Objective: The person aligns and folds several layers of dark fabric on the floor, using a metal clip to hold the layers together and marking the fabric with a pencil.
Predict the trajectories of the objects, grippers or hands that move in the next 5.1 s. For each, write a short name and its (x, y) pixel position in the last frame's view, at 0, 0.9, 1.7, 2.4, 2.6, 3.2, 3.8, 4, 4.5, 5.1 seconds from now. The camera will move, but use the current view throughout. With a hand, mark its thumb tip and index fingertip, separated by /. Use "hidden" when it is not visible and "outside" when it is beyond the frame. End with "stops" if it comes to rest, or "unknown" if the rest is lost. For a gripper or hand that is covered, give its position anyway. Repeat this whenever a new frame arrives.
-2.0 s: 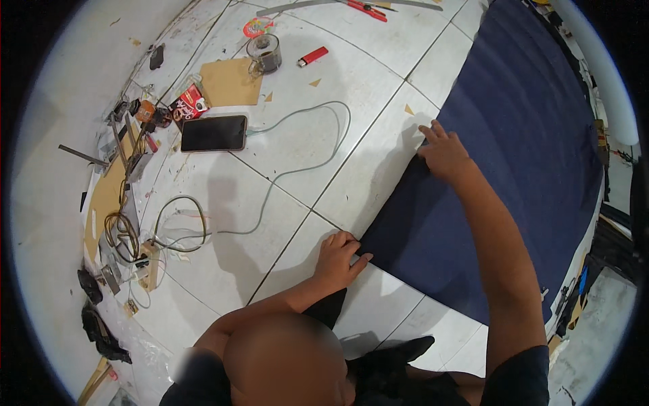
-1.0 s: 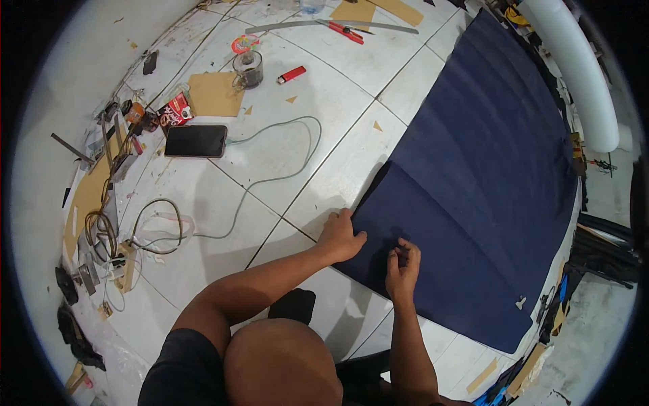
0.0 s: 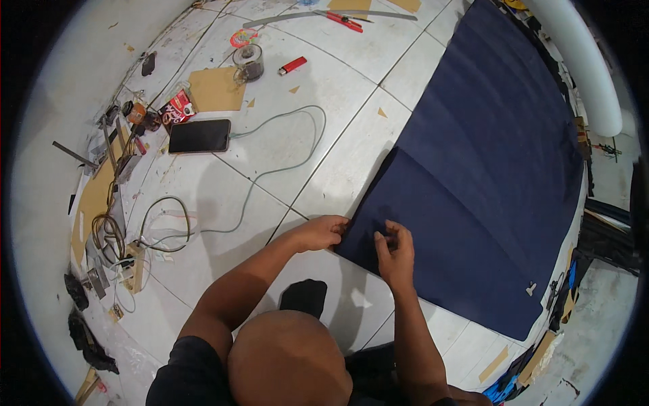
left hand: (340, 237)/(350, 225) (358, 235)/(356, 217) (378, 206)/(369, 207) (375, 203)/(366, 210) stops
right hand: (378, 233)/(389, 221) (372, 214)/(378, 213) (376, 211)/(381, 224) (381, 214)/(379, 217) (379, 216)/(380, 211) (375, 212)/(373, 223) (368, 215)/(373, 211) (373, 213)/(373, 218) (379, 216)/(379, 217) (369, 217)/(374, 213)

